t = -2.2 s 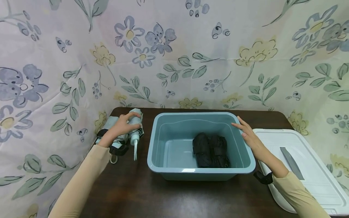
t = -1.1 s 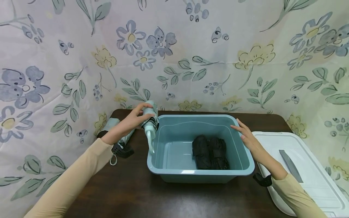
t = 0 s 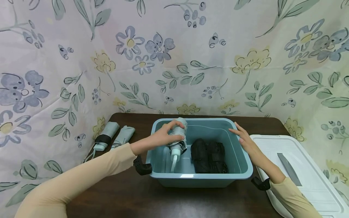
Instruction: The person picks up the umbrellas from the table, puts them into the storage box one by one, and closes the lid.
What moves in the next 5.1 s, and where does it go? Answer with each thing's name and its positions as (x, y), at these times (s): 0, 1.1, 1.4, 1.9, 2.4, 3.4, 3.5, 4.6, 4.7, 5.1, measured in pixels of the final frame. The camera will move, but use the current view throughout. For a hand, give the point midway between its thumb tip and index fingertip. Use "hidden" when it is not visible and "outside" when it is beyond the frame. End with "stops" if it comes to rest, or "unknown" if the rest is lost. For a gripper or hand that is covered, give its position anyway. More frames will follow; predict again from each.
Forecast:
light blue folded umbrella: (178, 137) (187, 149) (188, 155) stops
left hand: (184, 132) (195, 144) (195, 148) (195, 151) (193, 154) (190, 147) (190, 147) (170, 124) (166, 121) (155, 121)

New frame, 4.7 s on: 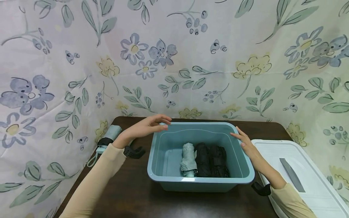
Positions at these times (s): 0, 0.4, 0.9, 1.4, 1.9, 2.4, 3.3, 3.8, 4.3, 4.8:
left hand: (168, 124) (158, 124) (149, 131) (141, 138) (133, 142) (131, 145) (133, 142) (132, 141) (132, 140) (132, 135)

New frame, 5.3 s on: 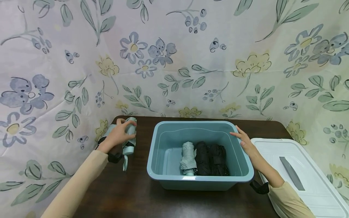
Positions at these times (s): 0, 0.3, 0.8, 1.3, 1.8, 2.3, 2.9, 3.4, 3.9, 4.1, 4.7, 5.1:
light blue folded umbrella: (130, 136) (132, 134) (136, 131) (143, 131) (158, 135) (168, 140) (175, 146) (177, 151) (180, 156) (180, 156) stops
left hand: (135, 130) (136, 128) (139, 122) (147, 120) (163, 124) (172, 129) (180, 134) (184, 139) (185, 145) (185, 146) (185, 149) (185, 150)

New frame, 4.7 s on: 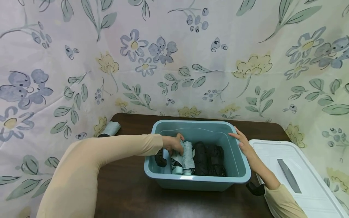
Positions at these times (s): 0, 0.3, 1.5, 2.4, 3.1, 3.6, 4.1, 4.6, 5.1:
left hand: (183, 149) (183, 150) (185, 142) (181, 142) (171, 134) (157, 128) (140, 128) (127, 132) (120, 131)

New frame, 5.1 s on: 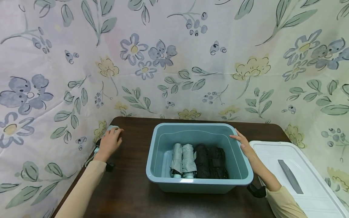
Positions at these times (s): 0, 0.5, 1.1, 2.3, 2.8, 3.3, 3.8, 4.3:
light blue folded umbrella with black band: (106, 139) (106, 139) (107, 138) (107, 138) (109, 138) (110, 136) (116, 135) (123, 132)
left hand: (121, 134) (117, 135) (117, 135) (113, 133) (116, 132) (119, 130) (125, 128) (133, 125)

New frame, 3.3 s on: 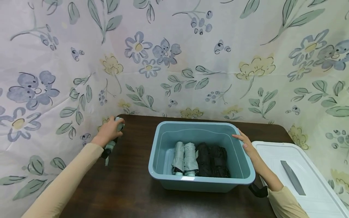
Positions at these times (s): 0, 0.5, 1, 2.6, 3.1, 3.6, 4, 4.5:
light blue folded umbrella with black band: (114, 133) (120, 132) (126, 129) (160, 134) (169, 139) (171, 149) (170, 151) (172, 153)
left hand: (122, 128) (129, 126) (136, 123) (170, 125) (180, 131) (183, 140) (183, 144) (182, 145)

